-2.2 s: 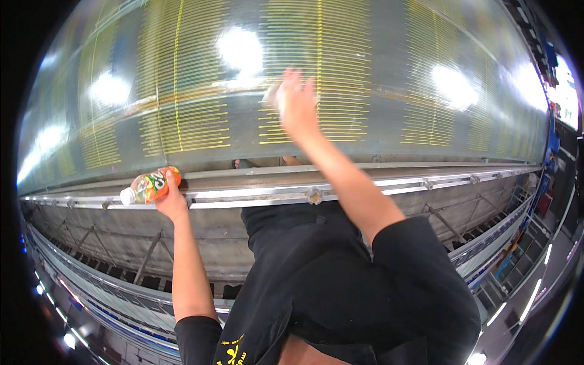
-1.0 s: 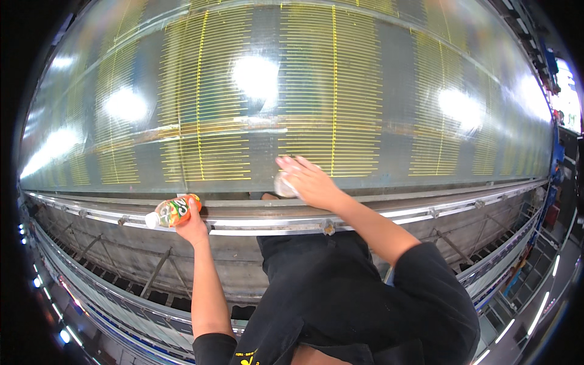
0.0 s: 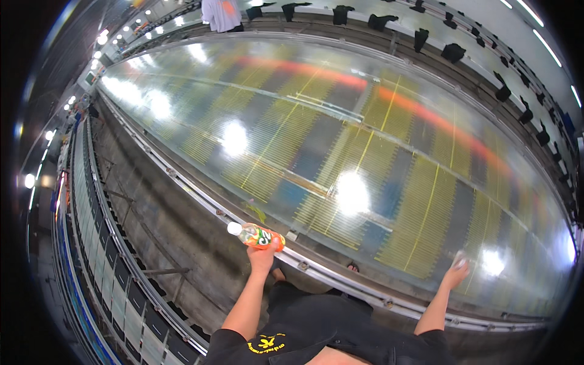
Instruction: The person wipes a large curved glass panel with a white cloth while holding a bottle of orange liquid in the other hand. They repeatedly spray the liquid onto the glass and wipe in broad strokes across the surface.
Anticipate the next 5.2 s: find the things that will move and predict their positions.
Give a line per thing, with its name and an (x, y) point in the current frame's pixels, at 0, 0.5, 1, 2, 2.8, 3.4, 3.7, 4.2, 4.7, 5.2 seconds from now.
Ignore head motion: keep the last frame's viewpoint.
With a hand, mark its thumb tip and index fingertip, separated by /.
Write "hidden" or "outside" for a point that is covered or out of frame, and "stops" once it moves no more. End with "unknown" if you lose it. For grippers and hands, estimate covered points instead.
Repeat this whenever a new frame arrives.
orange C2 plastic bottle with white cap: (256, 236) (232, 206) (249, 206) (229, 173) (168, 163) (173, 165) stops
white wiping cloth: (460, 261) (364, 236) (362, 260) (285, 208) (235, 187) (276, 165) (258, 130) (263, 119) (296, 154) (285, 137)
left hand: (274, 238)/(267, 232) (236, 221)/(231, 206) (247, 217)/(247, 209) (222, 177)/(227, 175) (179, 163)/(173, 156) (183, 166)/(178, 162) (182, 165)/(177, 164) stops
right hand: (460, 261)/(466, 261) (375, 229)/(370, 225) (365, 255)/(367, 248) (284, 202)/(298, 203) (246, 183)/(244, 167) (273, 166)/(273, 154) (257, 132)/(260, 124) (264, 128)/(268, 124) (291, 159)/(303, 150) (283, 138)/(284, 131)

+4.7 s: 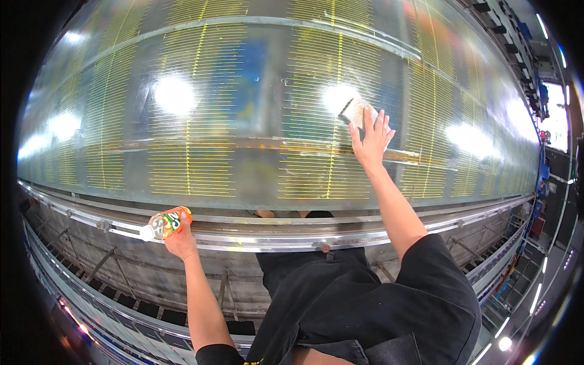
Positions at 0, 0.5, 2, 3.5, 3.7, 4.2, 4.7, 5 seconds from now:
orange C2 plastic bottle with white cap: (166, 224) (166, 223) (158, 217) (161, 217) (161, 223) (161, 218) stops
white wiping cloth: (360, 114) (348, 97) (347, 153) (286, 124) (275, 181) (283, 204) (342, 139) (375, 150)
right hand: (356, 124)/(369, 107) (344, 98)/(342, 87) (346, 162)/(342, 149) (295, 143)/(297, 143) (283, 176)/(279, 176) (294, 202)/(296, 198) (346, 156)/(347, 148) (373, 161)/(374, 146)

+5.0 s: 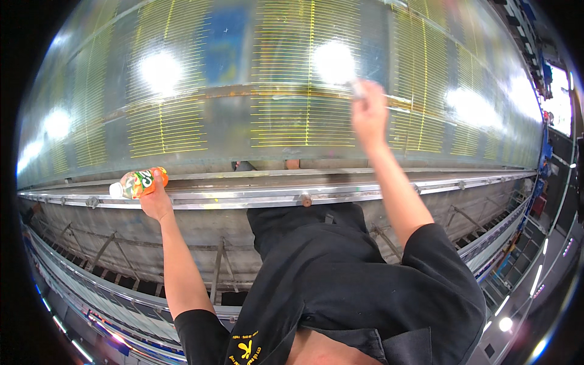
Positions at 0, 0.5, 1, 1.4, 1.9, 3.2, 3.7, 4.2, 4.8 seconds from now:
white wiping cloth: (359, 90) (315, 82) (238, 156) (431, 65) (285, 136) (221, 128) (240, 62) (396, 106) (186, 124)
left hand: (156, 170)/(150, 177) (156, 170)/(151, 178) (156, 169)/(150, 177) (158, 169)/(152, 177) (154, 170)/(147, 178) (159, 172)/(152, 178) (161, 170)/(152, 176) (162, 164)/(155, 169) (137, 188)/(132, 174)
right hand: (357, 103)/(357, 86) (325, 89)/(329, 72) (263, 144)/(248, 136) (432, 68)/(440, 57) (307, 141)/(292, 126) (245, 125)/(222, 112) (259, 72)/(245, 50) (381, 106)/(395, 99) (190, 129)/(187, 113)

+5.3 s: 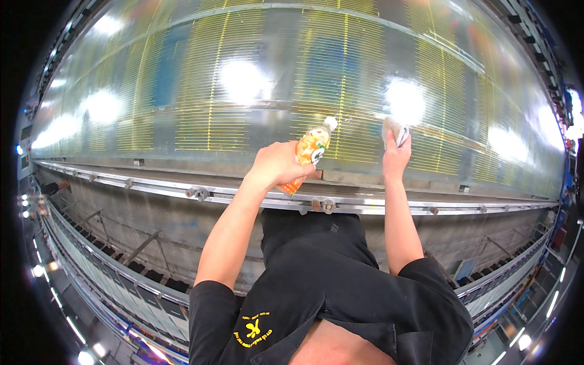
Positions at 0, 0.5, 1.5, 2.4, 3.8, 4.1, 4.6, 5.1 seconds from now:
orange C2 plastic bottle with white cap: (308, 154) (211, 170) (156, 140) (167, 183) (167, 185) (167, 183) (169, 179) (167, 177)
white wiping cloth: (395, 133) (371, 102) (360, 139) (319, 145) (322, 112) (311, 77) (356, 47) (367, 63)
left hand: (312, 175)/(299, 161) (216, 177)/(216, 176) (167, 146)/(165, 140) (180, 170)/(176, 172) (181, 171)/(174, 175) (180, 169)/(174, 173) (182, 166)/(175, 170) (181, 164)/(175, 168)
right hand: (390, 131)/(396, 126) (367, 102)/(374, 96) (348, 137)/(368, 131) (330, 143)/(316, 131) (326, 111)/(318, 97) (321, 78)/(320, 65) (340, 50)/(340, 42) (355, 74)/(355, 59)

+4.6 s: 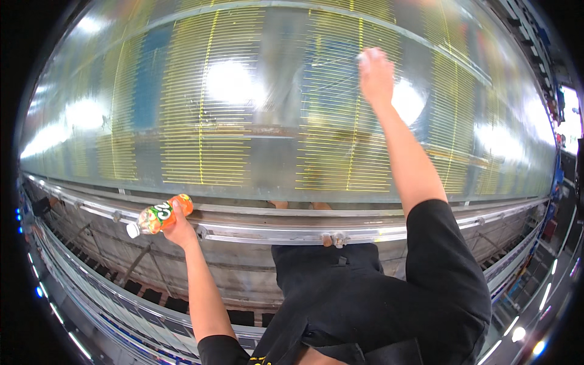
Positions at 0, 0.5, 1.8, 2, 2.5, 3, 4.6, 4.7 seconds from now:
white wiping cloth: (367, 61) (378, 79) (357, 113) (352, 124) (355, 116) (354, 116) (396, 114) (392, 116)
right hand: (348, 64)/(348, 53) (364, 92)/(364, 75) (356, 125)/(353, 109) (355, 121)/(355, 115) (354, 121)/(352, 114) (351, 121)/(352, 114) (391, 114)/(401, 106) (380, 116)/(388, 106)

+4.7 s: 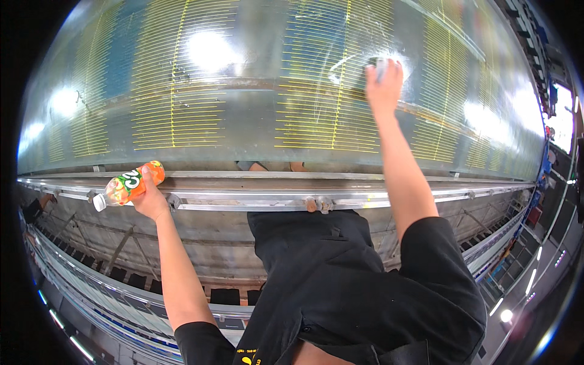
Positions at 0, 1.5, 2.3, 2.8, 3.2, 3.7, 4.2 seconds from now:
orange C2 plastic bottle with white cap: (130, 185) (128, 192) (88, 188) (87, 184) (86, 188) (87, 186) (86, 182)
white wiping cloth: (381, 68) (351, 75) (188, 98) (197, 79) (167, 54) (232, 5) (199, 6)
left hand: (143, 169)/(137, 176) (138, 178)/(131, 176) (95, 178)/(89, 176) (94, 174)/(92, 175) stops
right hand: (367, 67)/(377, 58) (334, 85)/(341, 68) (184, 106)/(184, 86) (191, 93)/(189, 74) (169, 57)/(171, 43) (219, 17)/(225, 3) (190, 24)/(193, 6)

